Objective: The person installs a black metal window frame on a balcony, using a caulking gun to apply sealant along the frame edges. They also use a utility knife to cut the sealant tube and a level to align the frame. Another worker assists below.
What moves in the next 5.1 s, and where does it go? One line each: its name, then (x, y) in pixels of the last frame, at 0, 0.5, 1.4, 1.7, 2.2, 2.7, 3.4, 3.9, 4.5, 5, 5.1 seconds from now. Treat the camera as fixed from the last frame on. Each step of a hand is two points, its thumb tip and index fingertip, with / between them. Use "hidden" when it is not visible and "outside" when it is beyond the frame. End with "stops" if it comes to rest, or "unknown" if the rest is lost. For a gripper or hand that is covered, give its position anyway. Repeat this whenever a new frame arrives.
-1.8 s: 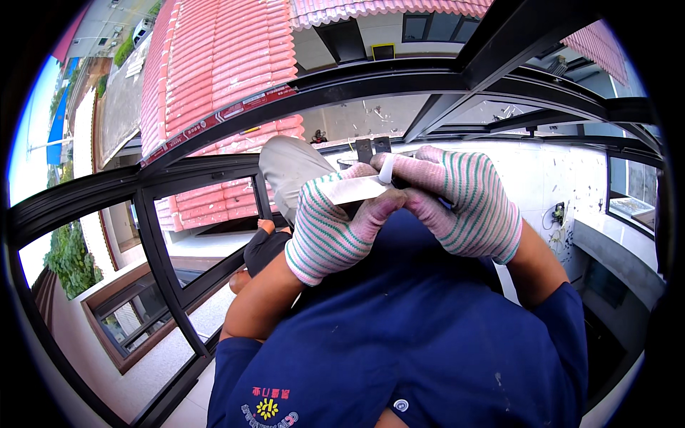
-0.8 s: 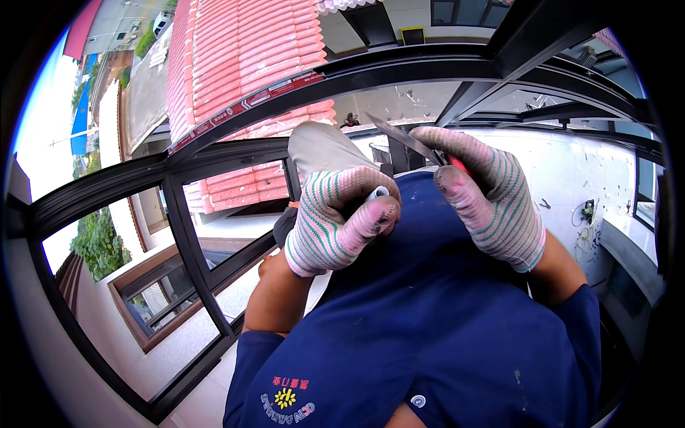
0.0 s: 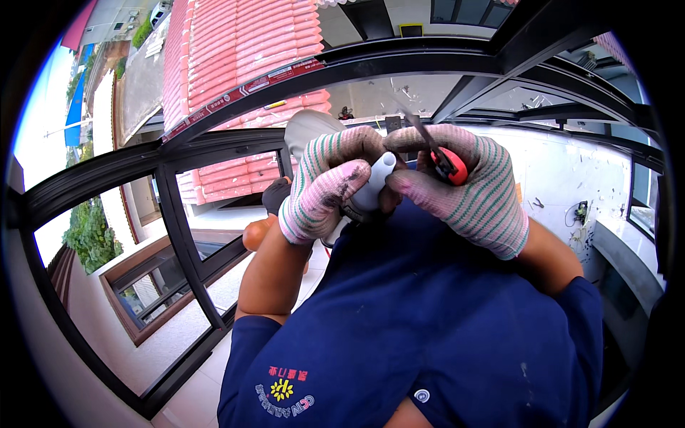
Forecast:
red and black utility knife: (442, 160) (443, 177) (451, 216) (464, 219) (496, 198) (489, 165) (434, 171) (396, 212) (391, 211) (388, 220) (388, 221)
black caulking gun with white nozzle: (362, 203) (363, 203) (380, 221) (383, 223) (324, 234) (314, 228) (344, 195) (350, 195) (352, 196) (351, 211) (352, 209)
left hand: (367, 165)/(396, 165) (406, 224)/(395, 173) (426, 267)/(404, 200) (436, 266)/(411, 195) (438, 261)/(416, 204) (423, 220)/(404, 190) (375, 192)/(376, 184) (363, 212)/(368, 191) (367, 221)/(371, 189) (373, 263)/(376, 199) (377, 255)/(371, 193)
right hand: (397, 183)/(394, 140) (391, 195)/(393, 166) (401, 235)/(405, 208) (417, 226)/(413, 208) (451, 210)/(453, 177) (482, 140)/(460, 122) (432, 184)/(414, 143) (393, 234)/(375, 183) (394, 231)/(373, 176) (396, 237)/(377, 183) (398, 239)/(377, 183)

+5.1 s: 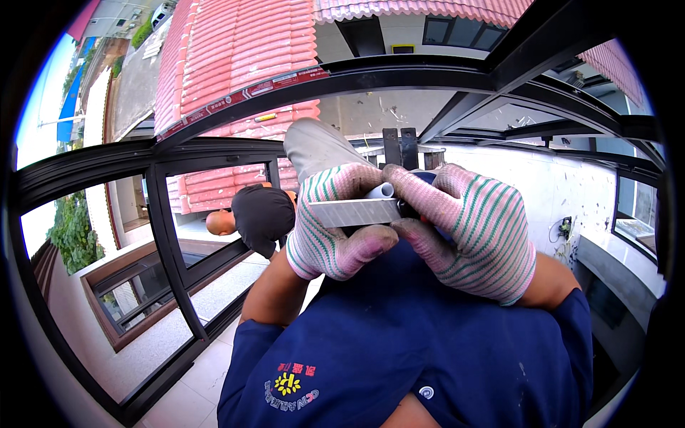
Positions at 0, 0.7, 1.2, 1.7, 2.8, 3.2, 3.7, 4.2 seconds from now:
red and black utility knife: (404, 210) (404, 212) (404, 215) (403, 221) (407, 226) (406, 233) (400, 238) (402, 239)
black caulking gun with white nozzle: (369, 198) (371, 198) (371, 199) (371, 205) (374, 209) (375, 218) (371, 224) (371, 224)
left hand: (395, 241)/(386, 185) (393, 233)/(386, 184) (393, 232)/(385, 182) (395, 243)/(385, 189) (401, 255)/(391, 195) (395, 264)/(389, 204) (396, 269)/(385, 206) (401, 273)/(385, 205)
right hand: (412, 228)/(396, 172) (413, 234)/(396, 175) (409, 235)/(394, 177) (410, 241)/(396, 183) (409, 246)/(395, 188) (403, 255)/(395, 193) (395, 260)/(388, 199) (398, 261)/(389, 201)

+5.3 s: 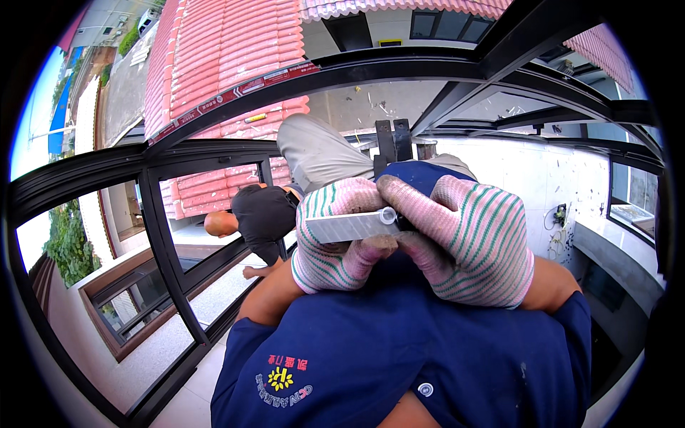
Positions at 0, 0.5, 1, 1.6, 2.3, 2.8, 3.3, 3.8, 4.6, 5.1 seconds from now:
red and black utility knife: (402, 223) (440, 164) (413, 154) (412, 196) (406, 197) (404, 202) (402, 205) (400, 207) (396, 212) (398, 215)
black caulking gun with white nozzle: (375, 218) (353, 217) (362, 201) (358, 179) (361, 183) (361, 190) (360, 188) (361, 191) (365, 201) (358, 206)
left hand: (398, 245)/(389, 211) (396, 220)/(381, 204) (394, 206)/(385, 180) (376, 199)/(376, 161) (375, 205)/(377, 169) (391, 231)/(375, 171) (388, 231)/(372, 172) (388, 231)/(372, 174) (381, 236)/(375, 183) (386, 242)/(369, 187)
right hand: (401, 242)/(390, 184) (435, 180)/(427, 134) (368, 171)/(370, 166) (414, 215)/(401, 163) (408, 217)/(402, 163) (407, 222)/(400, 168) (405, 226)/(395, 168) (403, 229)/(389, 167) (396, 233)/(383, 170) (398, 238)/(384, 175)

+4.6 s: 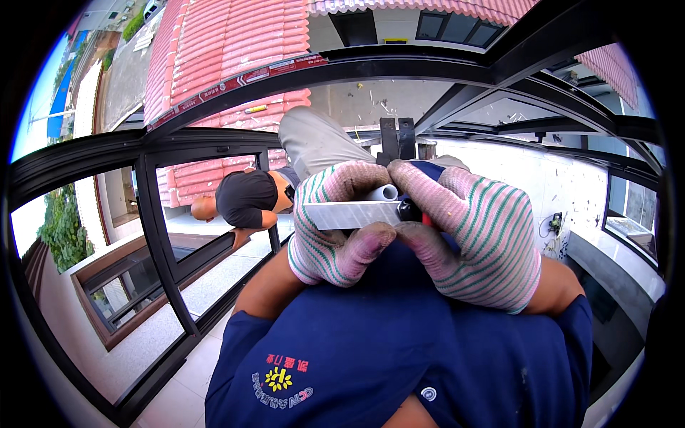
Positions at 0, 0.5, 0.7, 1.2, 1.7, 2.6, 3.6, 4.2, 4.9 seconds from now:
red and black utility knife: (407, 211) (404, 212) (401, 214) (390, 222) (390, 229) (390, 222) (428, 179) (431, 169) (433, 133)
black caulking gun with white nozzle: (375, 197) (367, 201) (370, 201) (372, 208) (367, 216) (370, 216) (349, 204) (347, 171) (346, 166)
left hand: (390, 235)/(385, 180) (395, 241)/(379, 184) (399, 244)/(385, 184) (389, 250)/(384, 191) (398, 259)/(383, 196) (394, 250)/(385, 200) (395, 205)/(381, 179) (386, 158)/(373, 135) (374, 88)/(372, 88)
right hand: (405, 232)/(397, 166) (406, 237)/(397, 171) (406, 236)/(395, 171) (396, 240)/(389, 175) (403, 244)/(390, 182) (401, 239)/(389, 177) (424, 189)/(426, 147) (414, 173)/(413, 136) (425, 121)/(420, 108)

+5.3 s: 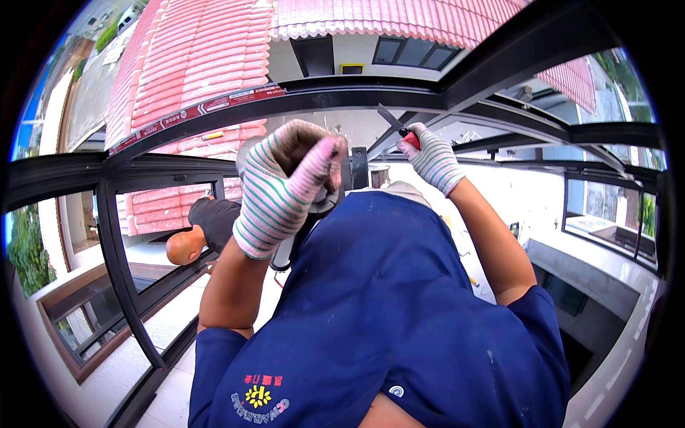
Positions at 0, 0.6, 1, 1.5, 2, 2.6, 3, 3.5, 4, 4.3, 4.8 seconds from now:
red and black utility knife: (407, 135) (433, 89) hidden hidden hidden (409, 86) stops
black caulking gun with white nozzle: (316, 203) hidden hidden hidden (296, 171) (276, 143) (173, 139) (90, 246) (85, 280) (93, 277) (166, 229)
left hand: (332, 139)/(339, 145) (366, 150)/(356, 154) (366, 149)/(351, 145) (346, 147)/(321, 104) (266, 235)/(224, 205) (265, 222)/(242, 192) (204, 210)/(181, 199) (107, 226)/(99, 233) (78, 261)/(82, 263) (77, 269)/(86, 263) (136, 230)/(152, 211)
right hand: (400, 145)/(411, 133) (404, 82)/(397, 70) (352, 187)/(332, 157) (326, 211)/(304, 180) (288, 183)/(268, 140) (277, 165)/(269, 136) (354, 147)/(337, 131) (356, 171)/(338, 159) (339, 197)/(324, 184) (332, 228)/(320, 203) (295, 168)/(263, 121)

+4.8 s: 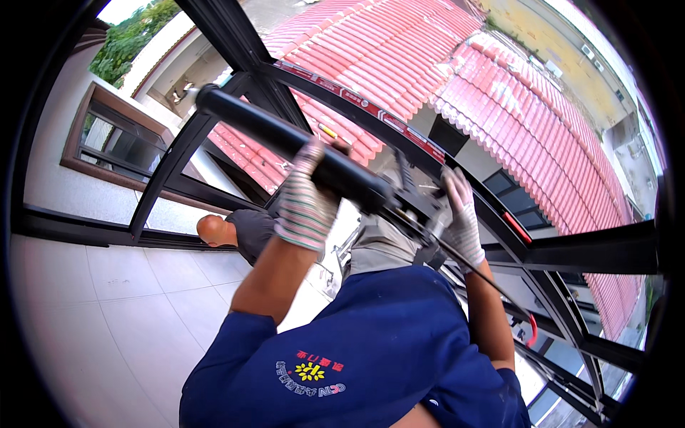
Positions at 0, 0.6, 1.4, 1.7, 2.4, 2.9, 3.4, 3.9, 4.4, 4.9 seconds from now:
black caulking gun with white nozzle: (321, 164) (437, 160) (482, 147) (482, 147) (479, 144) (474, 144) (455, 145) (458, 195) (456, 215) (447, 213)
left hand: (316, 140)/(332, 143) (462, 162)/(459, 158) (525, 188)/(499, 166) (526, 190)/(500, 168) (524, 188)/(501, 169) (521, 185)/(497, 165) (498, 161)/(485, 153) (464, 186)/(477, 189) (465, 231)/(461, 230) (500, 166)/(497, 170)
right hand: (427, 218)/(446, 174) (471, 275)/(458, 247) (504, 278)/(489, 263) (509, 278)/(492, 267) (511, 283)/(494, 263) (510, 281)/(493, 264) (549, 291)/(509, 269) (523, 285)/(519, 278) (480, 263)/(483, 266) (427, 222)/(435, 228)

